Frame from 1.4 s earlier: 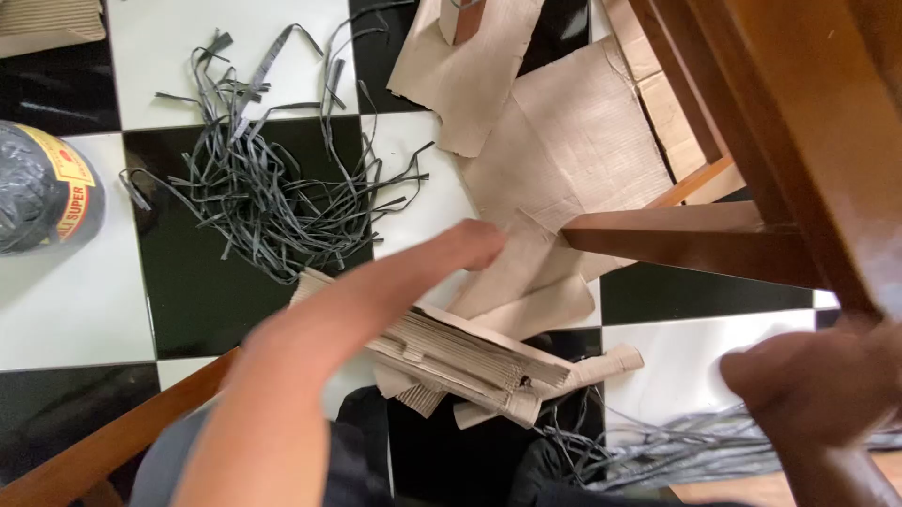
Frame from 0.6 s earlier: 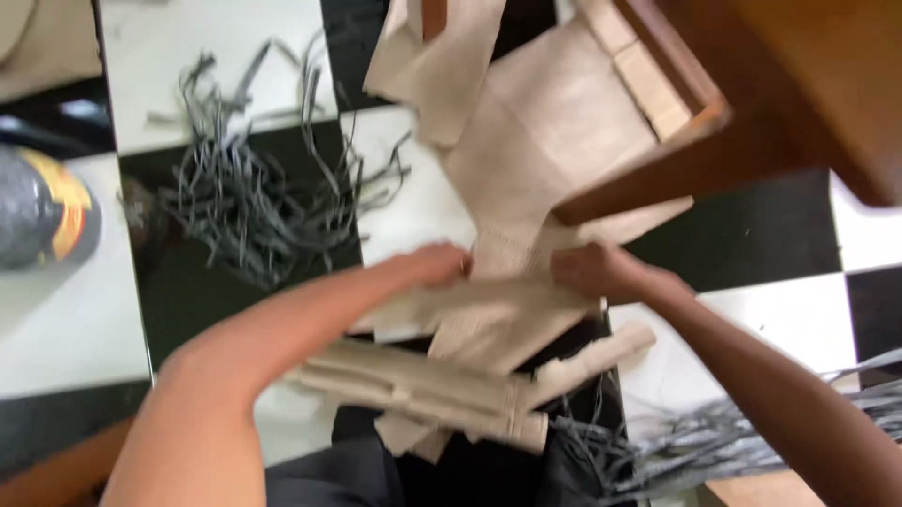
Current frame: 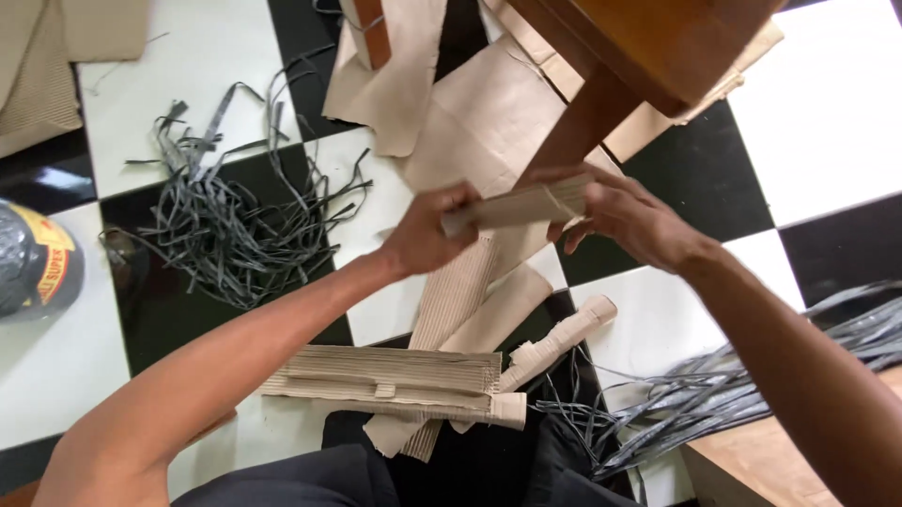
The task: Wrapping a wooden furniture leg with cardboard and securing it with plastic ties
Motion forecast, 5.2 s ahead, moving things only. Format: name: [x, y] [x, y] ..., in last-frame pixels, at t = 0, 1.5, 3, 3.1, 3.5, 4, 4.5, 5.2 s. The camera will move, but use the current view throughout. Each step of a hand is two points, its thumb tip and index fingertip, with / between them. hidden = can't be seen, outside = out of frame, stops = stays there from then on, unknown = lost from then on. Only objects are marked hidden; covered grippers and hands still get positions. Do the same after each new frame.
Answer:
long folded cardboard sleeve: [521, 207] [598, 139] [592, 142] [588, 142] [583, 160] [576, 169] [608, 153] [606, 147]
dark plastic tie: [352, 175] [352, 175] [352, 175] [352, 175] [352, 175] [367, 178] [361, 90] [590, 206]
left hand: [478, 232]/[482, 219] [423, 253]/[422, 229] unknown
right hand: [576, 198]/[536, 184] [608, 155]/[661, 125] [591, 149]/[648, 123] [594, 146]/[653, 120] [611, 147]/[625, 147] [619, 178]/[652, 152] [622, 183]/[678, 145] [589, 169]/[637, 123]

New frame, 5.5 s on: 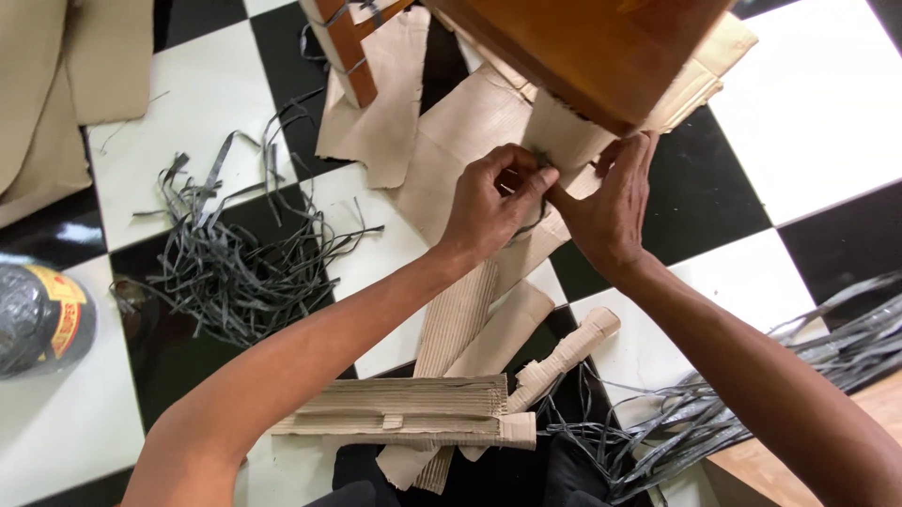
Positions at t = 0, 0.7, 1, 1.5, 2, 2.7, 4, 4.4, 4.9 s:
long folded cardboard sleeve: [557, 152] [555, 162] [555, 184] stops
dark plastic tie: [543, 190] [560, 171] [569, 149] [545, 142] [553, 161] [564, 160] [553, 173] [536, 164] [550, 169]
left hand: [555, 173]/[542, 175] [538, 144]/[535, 155] [502, 113]/[508, 127] [515, 82]/[511, 110] [544, 103]/[552, 96] [551, 90]/[556, 92] [494, 129]/[456, 96] [538, 192]/[509, 176] [520, 183]/[520, 154]
right hand: [552, 166]/[605, 142] [561, 196]/[569, 175] [636, 127]/[637, 119] [593, 92]/[589, 90] [586, 63]/[593, 40] [610, 106]/[638, 63] [567, 172]/[565, 166] [553, 166]/[547, 158] [561, 170]/[544, 171]

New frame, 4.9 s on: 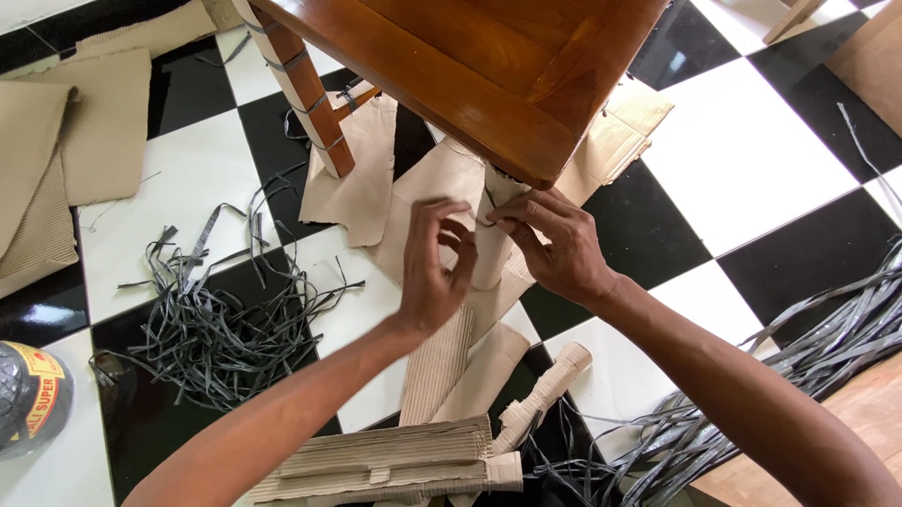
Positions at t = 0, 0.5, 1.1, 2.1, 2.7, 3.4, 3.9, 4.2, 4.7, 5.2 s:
dark plastic tie: [488, 211] [494, 208] [516, 205] [503, 208] [502, 203] [506, 200] [498, 202] [503, 203] [517, 203] [513, 206]
left hand: [471, 227]/[468, 202] [498, 216]/[492, 210] [519, 210]/[519, 210] [454, 187]/[464, 197] [450, 183]/[461, 197] [449, 166]/[456, 181] [448, 170]/[453, 185] [471, 180]/[477, 189] [517, 208]/[498, 205] [515, 202]/[509, 207]
right hand: [503, 213]/[489, 215] [504, 222]/[498, 221] [519, 222]/[515, 227] [516, 224]/[524, 230] [531, 202]/[532, 212] [552, 202]/[551, 212] [521, 205]/[525, 222] [529, 209]/[528, 229] [542, 214]/[527, 225] [510, 231]/[492, 240]

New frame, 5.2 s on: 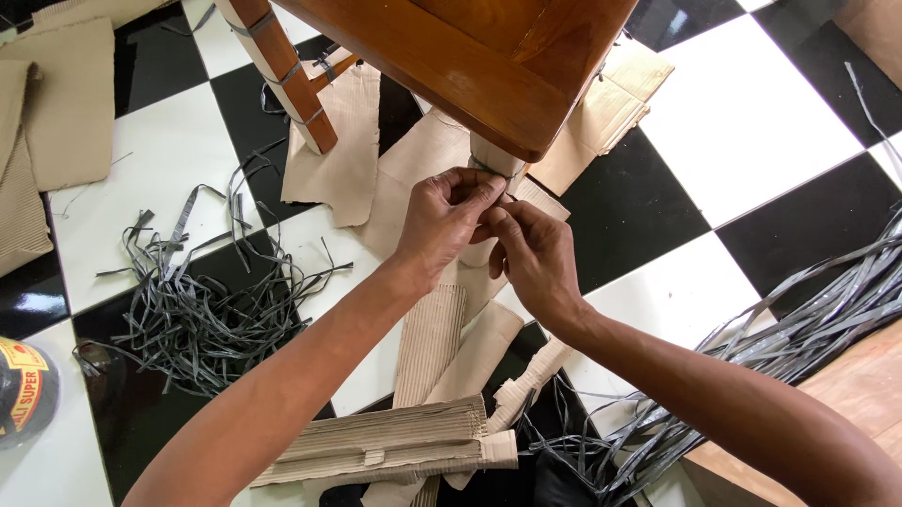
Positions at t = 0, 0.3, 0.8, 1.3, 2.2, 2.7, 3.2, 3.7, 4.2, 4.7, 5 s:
dark plastic tie: [503, 186] [502, 184] [502, 181] [493, 177] [494, 178] [492, 176] [501, 184] [483, 233] stops
left hand: [503, 182]/[497, 187] [506, 189]/[498, 187] [509, 192]/[504, 190] [498, 196]/[497, 196] [487, 189]/[488, 181] [504, 191]/[492, 188] [482, 193]/[479, 189] [312, 242]/[313, 230] [293, 253]/[293, 244] [241, 366]/[244, 359] [293, 351]/[293, 355]
right hand: [498, 212]/[480, 222] [509, 212]/[502, 216] [519, 199]/[516, 191] [508, 179]/[513, 176] [509, 182]/[505, 180] [506, 182]/[506, 187] [532, 181]/[527, 179] [512, 279]/[512, 272] [429, 315]/[429, 309] [433, 349]/[431, 333] [419, 348]/[429, 348]

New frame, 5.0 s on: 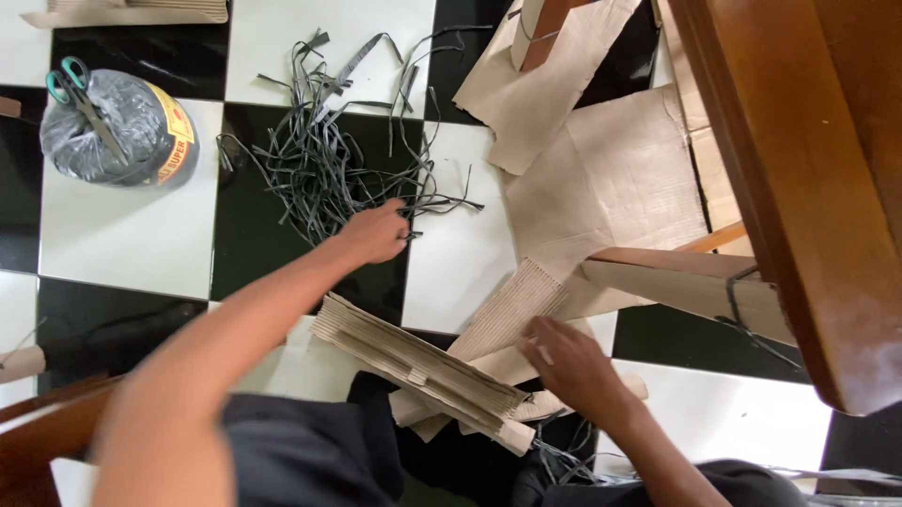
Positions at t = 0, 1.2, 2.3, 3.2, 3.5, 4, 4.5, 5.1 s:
dark plastic tie: [409, 214] [609, 361] [644, 291] [665, 280] [655, 292] [653, 353] [658, 320] [656, 323]
left hand: [395, 243]/[392, 247] [543, 293]/[546, 287] [636, 265]/[646, 266] [656, 276]/[637, 275] [640, 287]/[626, 289] [625, 312]/[614, 312] [626, 342]/[613, 340] [646, 362]/[633, 357]
right hand: [522, 341]/[526, 340] [612, 362]/[602, 361] [699, 306]/[697, 315] [717, 351]/[707, 336] [681, 359]/[678, 327] [678, 354]/[675, 337] [673, 340]/[676, 338] [672, 339]/[669, 321]

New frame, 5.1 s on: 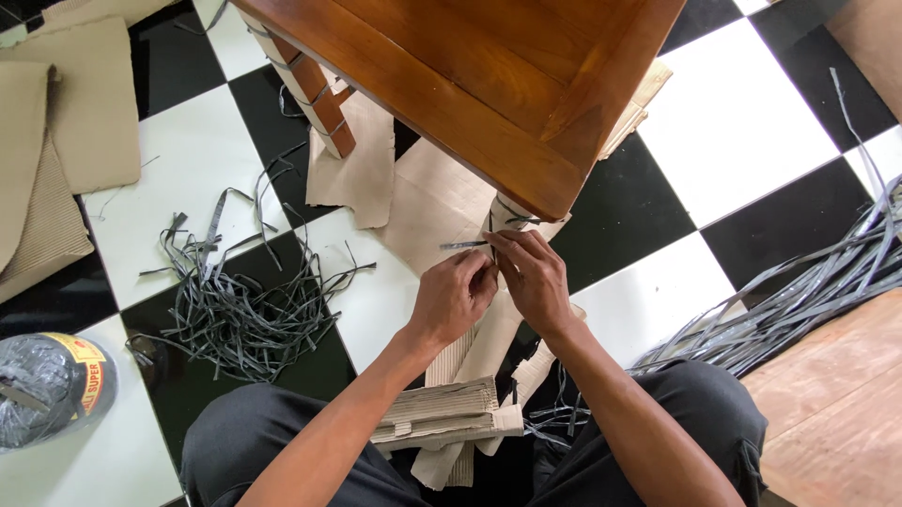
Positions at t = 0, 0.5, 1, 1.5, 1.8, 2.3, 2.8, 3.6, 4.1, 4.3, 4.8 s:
dark plastic tie: [482, 242] [484, 242] [494, 239] [504, 238] [507, 234] [498, 223] [499, 226] [494, 225] [498, 221] [498, 226] [502, 233]
left hand: [496, 272]/[491, 275] [473, 232]/[483, 229] [492, 234]/[480, 248] [506, 238]/[505, 242] [498, 234]/[497, 235] [469, 219]/[470, 225] [455, 214]/[455, 219] [465, 215]/[464, 219] [492, 227]/[488, 233] [495, 229]/[494, 231] [497, 230]/[495, 230]
right hand: [497, 245]/[483, 234] [493, 248]/[491, 247] [505, 242]/[504, 244] [507, 242]/[512, 245] [515, 235]/[517, 240] [540, 232]/[535, 237] [545, 231]/[539, 236] [515, 229]/[511, 236] [517, 228]/[508, 234] [509, 237]/[501, 241] [493, 240]/[491, 243]

